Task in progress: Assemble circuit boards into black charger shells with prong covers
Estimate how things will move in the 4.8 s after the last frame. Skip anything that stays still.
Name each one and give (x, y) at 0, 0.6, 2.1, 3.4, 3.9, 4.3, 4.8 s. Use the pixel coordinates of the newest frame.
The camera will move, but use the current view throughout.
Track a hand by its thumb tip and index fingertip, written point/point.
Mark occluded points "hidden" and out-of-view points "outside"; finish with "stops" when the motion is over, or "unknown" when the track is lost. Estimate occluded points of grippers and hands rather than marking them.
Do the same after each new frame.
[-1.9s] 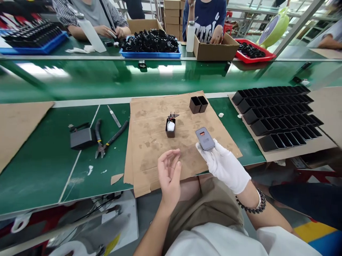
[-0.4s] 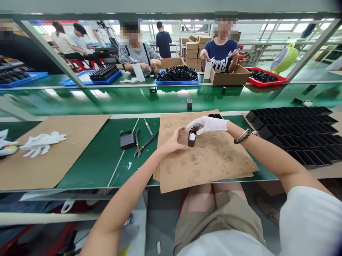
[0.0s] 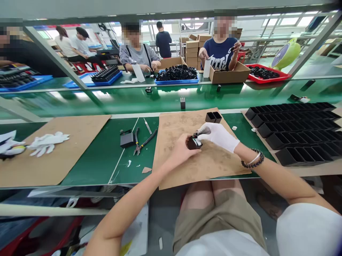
black charger with circuit board and prong cover: (193, 142) (192, 152) (194, 155) (195, 102) (196, 97) stops
green circuit board with prong cover: (302, 99) (302, 99) (302, 99) (302, 99) (263, 123) (244, 135) (228, 145)
left hand: (199, 149)/(194, 137) (195, 161)/(189, 151) (188, 160)/(187, 151) (175, 152)/(174, 149) (176, 152)/(175, 152) (194, 143)/(192, 145) (217, 125)/(212, 113)
right hand: (198, 138)/(198, 134) (196, 157)/(190, 153) (198, 164)/(191, 159) (194, 104)/(194, 100) unknown

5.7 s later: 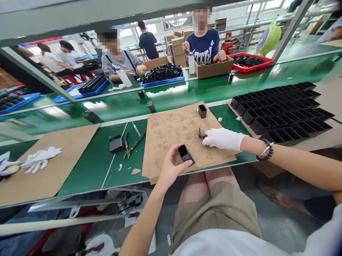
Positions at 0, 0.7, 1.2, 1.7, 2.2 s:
black charger shell: (185, 155) (185, 156) (190, 163) stops
green circuit board with prong cover: (203, 137) (199, 141) (206, 154) (206, 157) (204, 159)
left hand: (192, 161)/(183, 147) (193, 167)/(182, 143) (192, 172)/(191, 148) (196, 173)/(195, 150) (196, 174)/(195, 151)
right hand: (211, 144)/(207, 146) (203, 148)/(205, 133) (208, 171)/(200, 172) (209, 172)/(199, 173) (207, 174)/(195, 174)

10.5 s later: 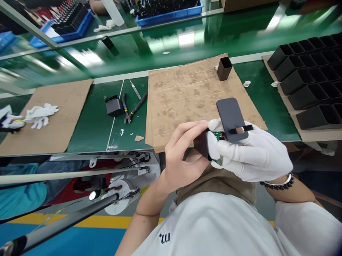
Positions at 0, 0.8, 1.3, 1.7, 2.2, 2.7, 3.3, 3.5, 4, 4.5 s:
black charger shell: (202, 144) (204, 137) (199, 125) (212, 110) (197, 125) (198, 125) (202, 122) (198, 123) stops
green circuit board with prong cover: (220, 138) (208, 135) (201, 119) (224, 109) (200, 123) (199, 122) (207, 122) (199, 122) stops
left hand: (211, 149)/(214, 126) (216, 152)/(205, 125) (205, 128)/(198, 118) (189, 134)/(181, 122) (178, 123)/(177, 112) (195, 123)/(197, 115) (180, 116)/(181, 111) (180, 115)/(181, 113) (190, 118)/(195, 114) (183, 114)/(186, 112)
right hand: (213, 153)/(208, 152) (216, 134)/(215, 124) (204, 124)/(201, 120) (210, 119)/(206, 111) (201, 128)/(193, 124) (201, 129)/(194, 122) (200, 125)/(195, 121) (200, 124)/(194, 122) (198, 127)/(192, 121) (200, 125)/(194, 119)

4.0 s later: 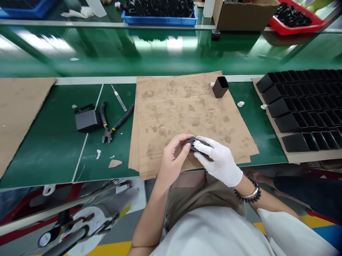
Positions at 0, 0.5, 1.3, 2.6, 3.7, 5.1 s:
black charger shell: (197, 146) (196, 144) (200, 146) (218, 28) (177, 23) (177, 23)
green circuit board with prong cover: (199, 145) (199, 143) (198, 134) hidden hidden hidden
stained brown cardboard sheet: (190, 122) (190, 122) (190, 122) (190, 122) (190, 122) (206, 123)
left hand: (190, 142)/(194, 137) (182, 138)/(184, 134) (185, 138)/(190, 135) (189, 141)/(193, 140) (203, 100)/(207, 95) (192, 82)/(197, 74)
right hand: (197, 150)/(190, 143) (200, 149)/(193, 143) (205, 145)/(202, 137) (209, 58)/(214, 44) (212, 75)/(215, 74) (219, 59)/(216, 58)

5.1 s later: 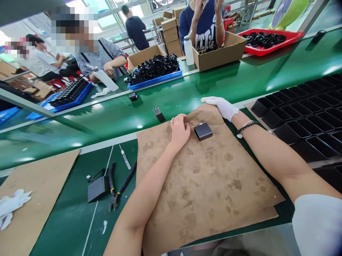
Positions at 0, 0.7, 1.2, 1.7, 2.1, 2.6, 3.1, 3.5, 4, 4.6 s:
left hand: (185, 125)/(188, 118) (186, 117)/(186, 122) (194, 119)/(190, 119) (194, 119)/(192, 121) (196, 121)/(195, 123) (193, 123)/(193, 130) (199, 128)/(199, 130) (202, 132)/(202, 135) (202, 128)/(200, 128) (193, 125)/(191, 118)
right hand: (204, 102)/(202, 100) (197, 113)/(201, 112) (197, 115)/(199, 114) (198, 107)/(198, 113) (202, 93)/(201, 111) (202, 96)/(200, 111) (200, 115)/(202, 112) (202, 110)/(201, 106) (203, 115)/(198, 113) (204, 97)/(198, 100)

